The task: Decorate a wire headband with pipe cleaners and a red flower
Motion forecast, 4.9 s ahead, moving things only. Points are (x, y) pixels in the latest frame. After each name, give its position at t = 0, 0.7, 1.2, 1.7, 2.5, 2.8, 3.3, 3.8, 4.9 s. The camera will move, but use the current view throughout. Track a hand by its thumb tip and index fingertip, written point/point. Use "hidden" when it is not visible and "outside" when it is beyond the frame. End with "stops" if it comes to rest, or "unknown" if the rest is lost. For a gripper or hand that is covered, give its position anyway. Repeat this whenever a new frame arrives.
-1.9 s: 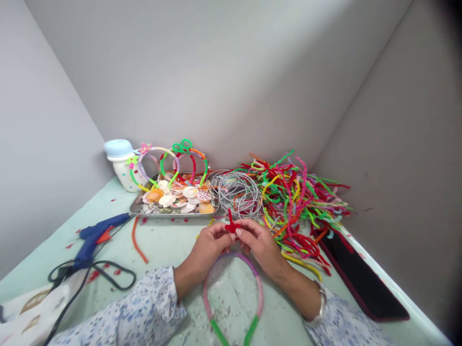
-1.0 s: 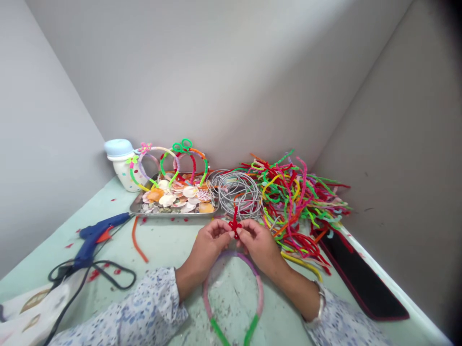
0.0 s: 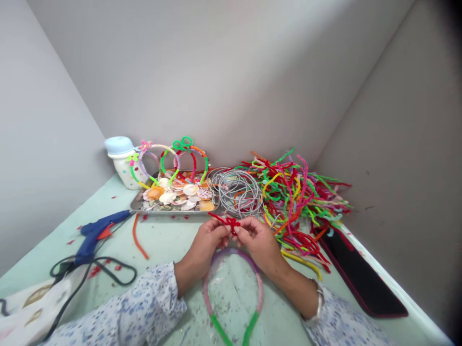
red pipe cleaner flower: (232, 224) (237, 228) (238, 237) (239, 235) (234, 225) (235, 226) (236, 231) (238, 233) (241, 233)
left hand: (232, 230)/(233, 229) (234, 230)/(235, 232) (234, 239)/(233, 243) (236, 231)/(235, 234) (234, 223)/(232, 227) (236, 225)/(235, 231) (237, 228)/(238, 233) (238, 229)/(236, 235) (241, 236)/(241, 230)
right hand: (235, 227)/(237, 229) (241, 223)/(234, 223) (237, 227)/(235, 229) (238, 224)/(236, 229) (237, 228)/(238, 232) (239, 229)/(239, 231) (240, 222)/(238, 229) (238, 224)/(236, 227) (242, 224)/(237, 215)

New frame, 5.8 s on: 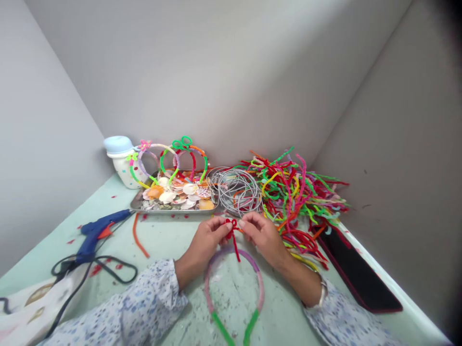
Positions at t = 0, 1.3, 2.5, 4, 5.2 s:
right hand: (239, 223)/(242, 230) (236, 230)/(233, 226) (233, 231)/(230, 232) (238, 236)/(237, 234) (240, 233)/(234, 235)

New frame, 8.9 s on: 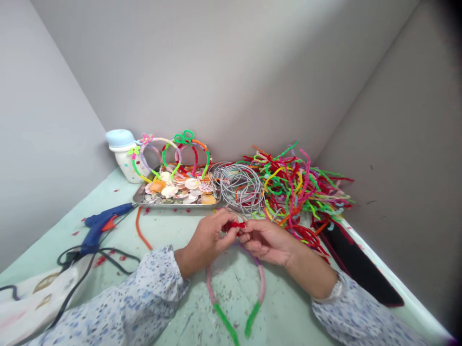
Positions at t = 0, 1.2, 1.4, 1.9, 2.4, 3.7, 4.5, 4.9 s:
left hand: (235, 228)/(239, 229) (234, 222)/(236, 223) (233, 220)/(235, 221) (235, 223)/(235, 226) (239, 230)/(240, 227) (237, 230)/(239, 231) (235, 223)/(235, 219) (235, 223)/(235, 219)
right hand: (241, 228)/(242, 231) (239, 224)/(240, 231) (238, 224)/(238, 228) (239, 224)/(239, 231) (242, 219)/(236, 213) (241, 222)/(236, 222) (240, 218)/(238, 222) (242, 217)/(238, 214)

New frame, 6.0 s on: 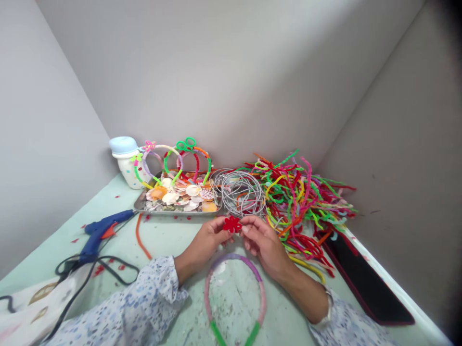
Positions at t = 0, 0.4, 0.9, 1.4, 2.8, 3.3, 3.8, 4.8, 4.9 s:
red pipe cleaner flower: (232, 225) (233, 230) (237, 232) (239, 231) (241, 236) (236, 233) stops

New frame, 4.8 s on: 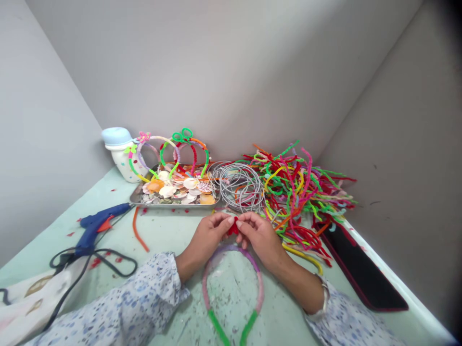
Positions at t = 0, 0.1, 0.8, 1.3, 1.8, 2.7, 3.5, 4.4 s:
left hand: (236, 220)/(235, 229) (237, 222)/(236, 228) (236, 226)/(237, 233) (242, 227)/(245, 223) (239, 231)/(238, 237) (240, 226)/(240, 223) (238, 233)/(238, 237) (234, 220)/(234, 228)

